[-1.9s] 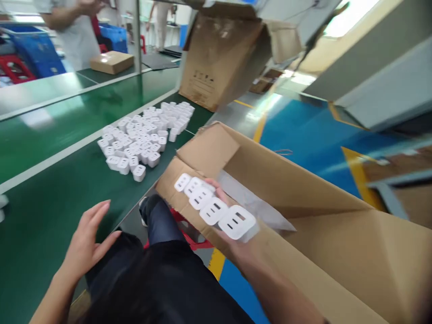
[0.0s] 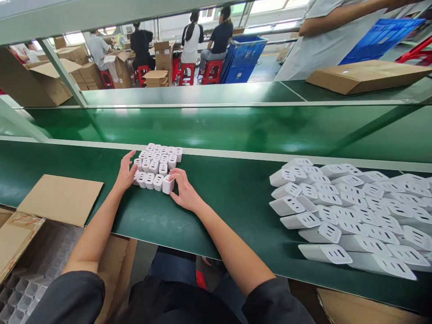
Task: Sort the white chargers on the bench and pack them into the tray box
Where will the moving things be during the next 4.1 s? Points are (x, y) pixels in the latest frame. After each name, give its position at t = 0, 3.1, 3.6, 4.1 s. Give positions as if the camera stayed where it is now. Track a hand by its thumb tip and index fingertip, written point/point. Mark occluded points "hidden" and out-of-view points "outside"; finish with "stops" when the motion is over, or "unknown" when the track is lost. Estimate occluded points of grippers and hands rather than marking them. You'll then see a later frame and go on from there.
right hand: (173, 192)/(171, 180) outside outside unknown

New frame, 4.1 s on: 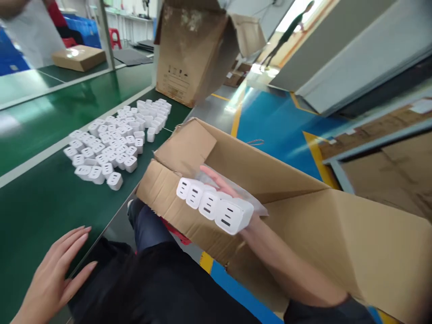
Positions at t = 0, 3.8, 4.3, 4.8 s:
row of white chargers: (212, 204) hidden hidden outside
row of white chargers: hidden hidden (236, 181) (135, 253)

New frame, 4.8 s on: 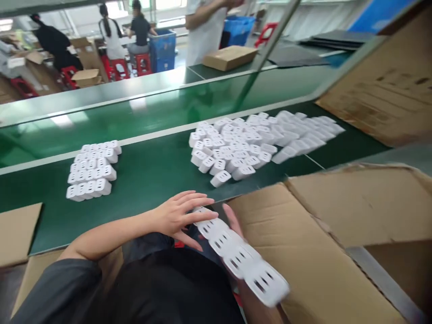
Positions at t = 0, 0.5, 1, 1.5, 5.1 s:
row of white chargers: (236, 254) (108, 205) (99, 206) (97, 204) hidden
single white charger: hidden hidden (129, 178) (120, 161) hidden
left hand: (199, 248)/(212, 212) (109, 217)/(105, 193) (106, 212)/(105, 194) (105, 210)/(102, 191) unknown

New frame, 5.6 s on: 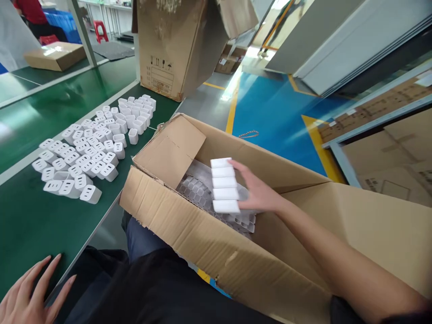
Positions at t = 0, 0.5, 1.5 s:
row of white chargers: (225, 185) (94, 291) outside
right hand: (226, 200)/(226, 160) (93, 273)/(91, 237) outside

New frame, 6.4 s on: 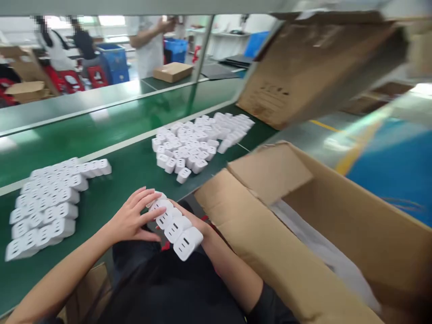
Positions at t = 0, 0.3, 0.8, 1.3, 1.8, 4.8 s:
row of white chargers: (173, 224) (133, 221) (106, 196) (98, 190) (93, 196) hidden
single white charger: hidden hidden (131, 189) (122, 177) (98, 177) hidden
left hand: (159, 238)/(165, 210) (131, 236)/(133, 207) (114, 199)/(109, 185) (106, 191)/(102, 180) (101, 199)/(96, 186) unknown
right hand: (158, 228)/(149, 201) (128, 221)/(121, 219) (129, 188)/(123, 178) (120, 179)/(119, 171) (107, 182)/(97, 178) (367, 294)/(351, 286)

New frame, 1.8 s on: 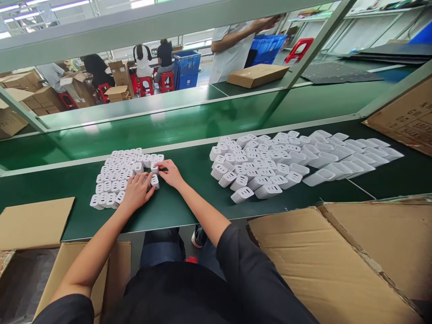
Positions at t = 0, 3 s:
right hand: (161, 174)/(154, 167) outside

